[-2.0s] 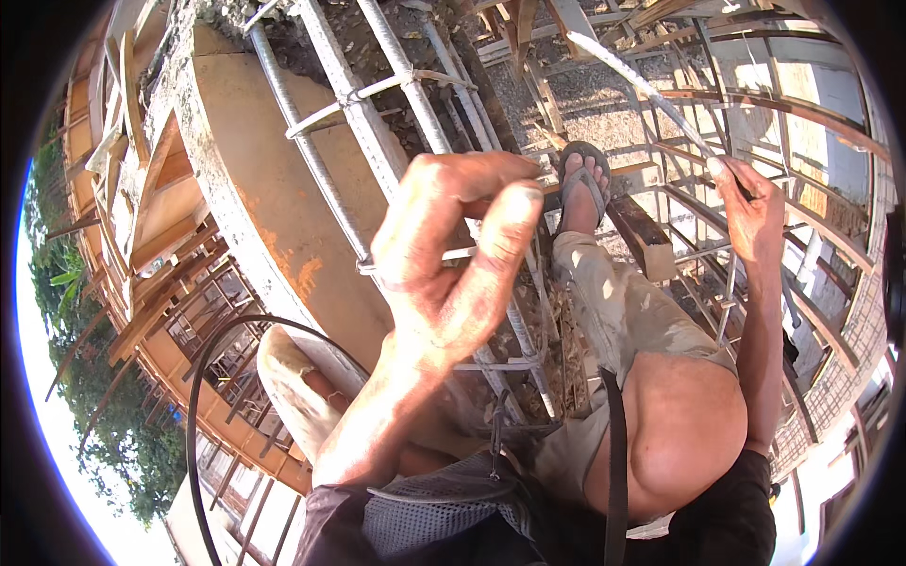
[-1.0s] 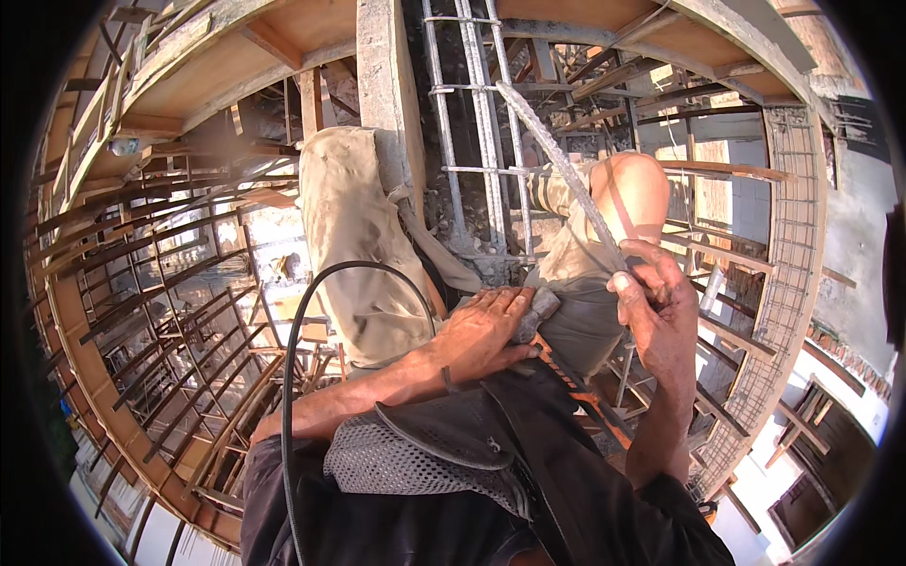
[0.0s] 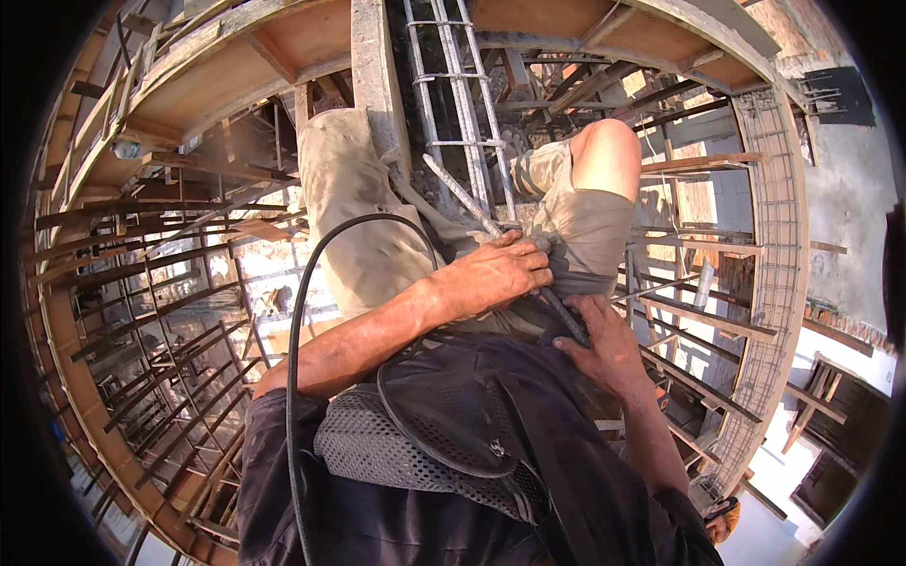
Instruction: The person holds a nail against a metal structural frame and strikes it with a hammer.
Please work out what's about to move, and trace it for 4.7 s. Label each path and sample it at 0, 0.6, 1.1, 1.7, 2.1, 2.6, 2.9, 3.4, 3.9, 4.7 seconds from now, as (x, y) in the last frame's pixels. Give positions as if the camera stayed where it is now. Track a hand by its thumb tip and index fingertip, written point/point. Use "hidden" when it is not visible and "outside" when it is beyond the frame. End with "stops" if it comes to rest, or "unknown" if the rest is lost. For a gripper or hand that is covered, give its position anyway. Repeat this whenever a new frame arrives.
long steel rebar chisel: (507, 243) (513, 194) (474, 5) (505, 48) (502, 51) (490, 102) (483, 103) (475, 109) (467, 133) (463, 145)
hammer with orange and black handle: hidden (572, 323) (556, 307) (554, 305) (556, 304) (571, 272) (644, 172) (730, 109) (648, 123) (541, 189)
left hand: (522, 290)/(548, 276) (508, 221)/(521, 195) (514, 4)/outside (507, 76)/(504, 62) (510, 72)/(507, 59) (496, 116)/(486, 107) (490, 114)/(476, 111) (482, 123)/(467, 120) (477, 140)/(469, 135) (477, 144)/(476, 133)
right hand: (563, 341)/(575, 306) (587, 385)/(583, 320) (569, 353)/(583, 315) (569, 346)/(583, 313) (569, 345)/(584, 313) (579, 316)/(588, 292) (608, 227)/(603, 208) (698, 114)/(653, 127) (600, 156)/(589, 165) (539, 218)/(551, 222)

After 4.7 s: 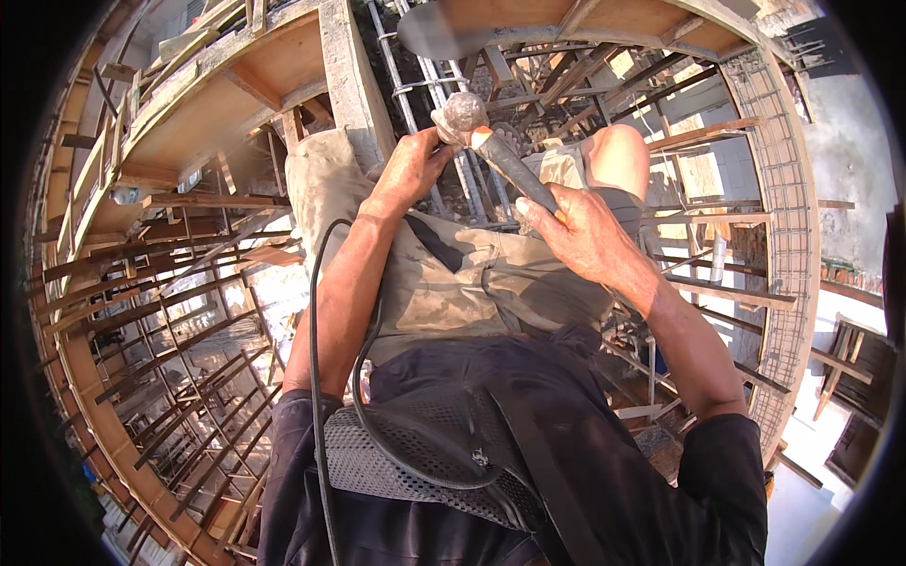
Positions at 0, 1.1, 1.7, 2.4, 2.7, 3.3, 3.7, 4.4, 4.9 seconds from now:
long steel rebar chisel: (444, 147) (445, 141) (433, 146) (446, 148) (458, 227) (434, 173) (457, 200) (455, 117) (463, 120)
hammer with orange and black handle: (524, 181) (531, 180) (517, 180) (530, 183) (562, 202) (525, 207) (593, 224) (615, 150) (663, 130)
left hand: (458, 144)/(456, 133) (461, 145)/(451, 135) (451, 144)/(446, 134) (458, 155)/(453, 143) (463, 228)/(467, 216) (449, 188)/(450, 175) (442, 207)/(463, 185) (464, 132)/(459, 126) (476, 134)/(456, 133)
right hand: (525, 211)/(540, 213) (533, 201)/(554, 214) (529, 215)/(549, 226) (535, 214)/(554, 221) (571, 243)/(591, 249) (547, 241)/(566, 244) (591, 258)/(608, 269) (556, 207)/(562, 215) (577, 161)/(587, 194)

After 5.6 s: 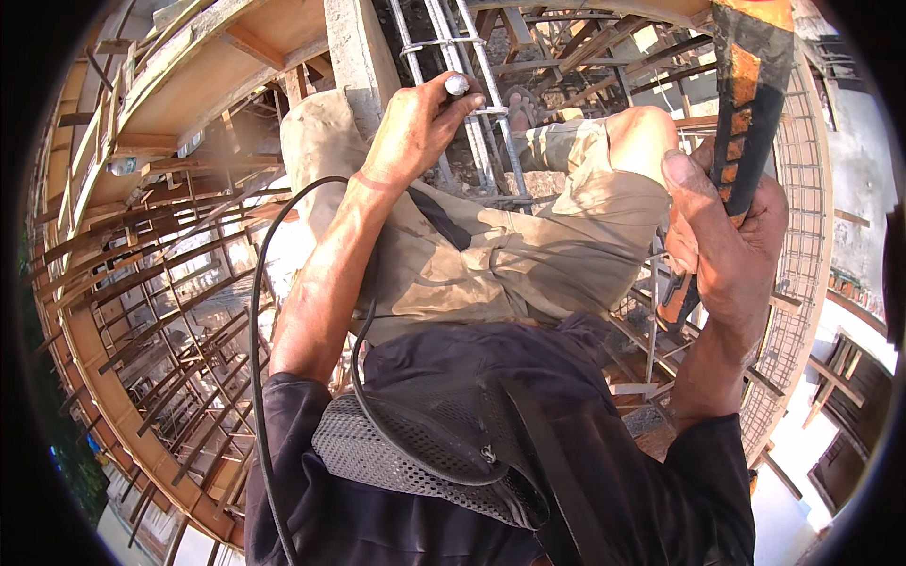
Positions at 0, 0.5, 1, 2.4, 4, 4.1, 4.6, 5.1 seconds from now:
long steel rebar chisel: (454, 91) (446, 75) (445, 76) (437, 71) (441, 77) (446, 74) (443, 97) hidden
hammer with orange and black handle: (745, 134) (680, 108) (777, 145) (681, 87) (569, 136) (646, 91) (555, 159) (544, 164)
left hand: (478, 101)/(469, 91) (467, 91)/(462, 83) (465, 90)/(453, 85) (460, 87)/(453, 82) (460, 84)/(455, 80) (468, 80)/(459, 80) (476, 94)/(473, 89) (478, 98)/(476, 92)
right hand: (669, 160)/(680, 201) (597, 157)/(629, 201) (627, 126)/(635, 174) (574, 156)/(603, 183) (550, 185)/(571, 210) (573, 163)/(602, 196) (543, 196)/(562, 223) (536, 206)/(561, 214)

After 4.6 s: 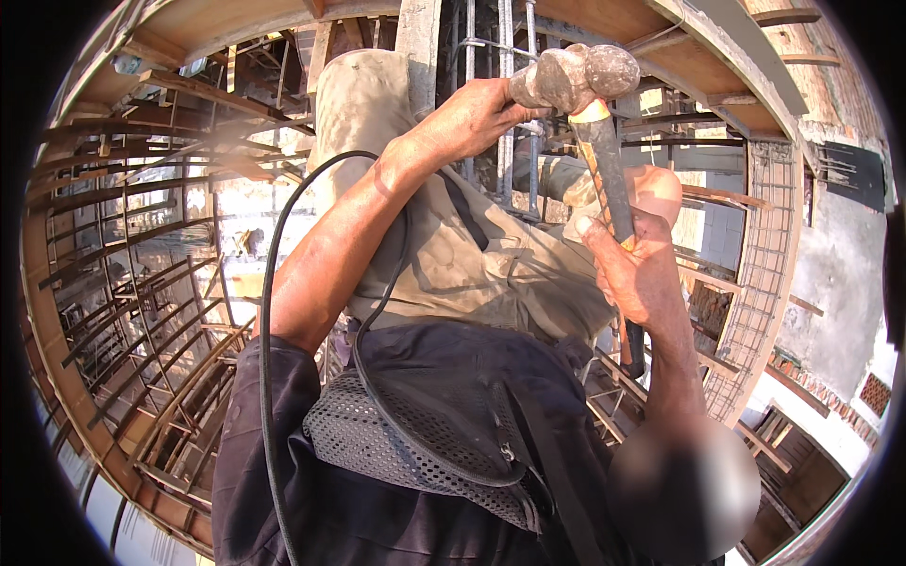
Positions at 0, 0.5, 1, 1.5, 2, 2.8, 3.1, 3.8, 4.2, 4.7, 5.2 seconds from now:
long steel rebar chisel: (510, 99) hidden hidden hidden hidden (509, 101) (519, 103) (513, 101) (510, 100) (501, 80) (512, 83)
hammer with orange and black handle: (612, 191) (603, 193) (591, 201) (589, 195) (591, 192) (676, 146) (596, 180) (580, 187) (727, 185) (626, 186) (581, 165)
left hand: (545, 108)/(537, 102) (539, 112)/(533, 105) (536, 121)/(537, 110) (537, 120)/(532, 109) (536, 123)/(536, 110) (528, 108)/(517, 104) (533, 116)/(528, 105) (536, 114)/(531, 111) (534, 111)/(515, 115) (526, 86)/(500, 99) (545, 100)/(522, 101)
right hand: (591, 220)/(601, 247) (588, 227)/(601, 240) (576, 241)/(596, 265) (577, 221)/(589, 237) (582, 211)/(596, 233) (629, 182)/(635, 211) (583, 200)/(592, 211) (564, 211)/(575, 226) (629, 175)/(630, 206) (600, 228)/(610, 236) (569, 198)/(583, 223)

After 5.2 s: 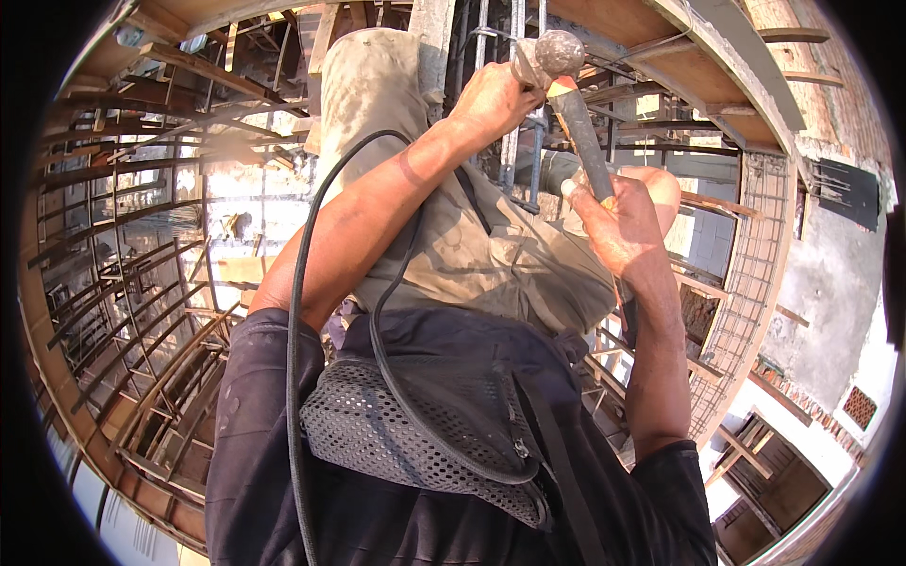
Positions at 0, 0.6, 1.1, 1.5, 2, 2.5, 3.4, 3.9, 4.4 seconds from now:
long steel rebar chisel: (521, 72) (536, 77) (536, 73) (534, 78) (516, 91) (513, 90) hidden hidden (494, 123)
hammer with orange and black handle: (589, 156) (770, 174) (713, 161) (678, 163) (703, 153) (662, 157) (563, 181) (564, 176) (655, 201)
left hand: (553, 91)/(529, 91) (564, 84)/(514, 97) (561, 81)/(528, 88) (553, 88)/(529, 91) (544, 100)/(517, 107) (538, 103)/(512, 103) (531, 122)/(514, 112) (507, 113)/(510, 110) (510, 135)/(504, 127)
right hand: (576, 186)/(587, 213) (687, 183)/(705, 230) (637, 199)/(653, 228) (609, 200)/(621, 230) (625, 177)/(630, 203) (618, 188)/(623, 222) (567, 212)/(580, 222) (574, 204)/(585, 214) (651, 238)/(658, 245)

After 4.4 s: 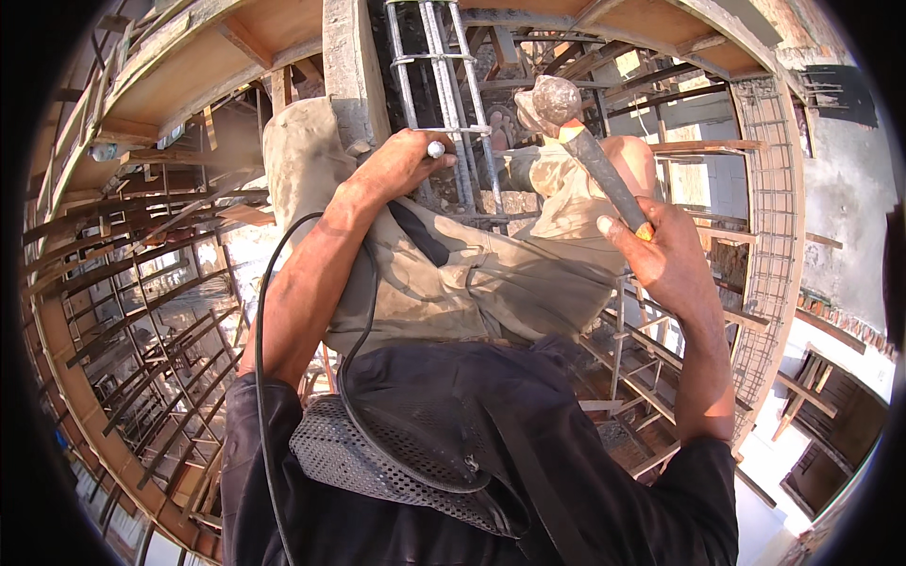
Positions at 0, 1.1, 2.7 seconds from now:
long steel rebar chisel: (435, 150) (594, 22) (548, 110)
hammer with orange and black handle: (609, 184) (668, 148) (621, 150)
left hand: (451, 158)/(447, 150) outside (610, 96)/(598, 100)
right hand: (612, 227)/(627, 230) (651, 146)/(654, 160) (613, 150)/(614, 161)

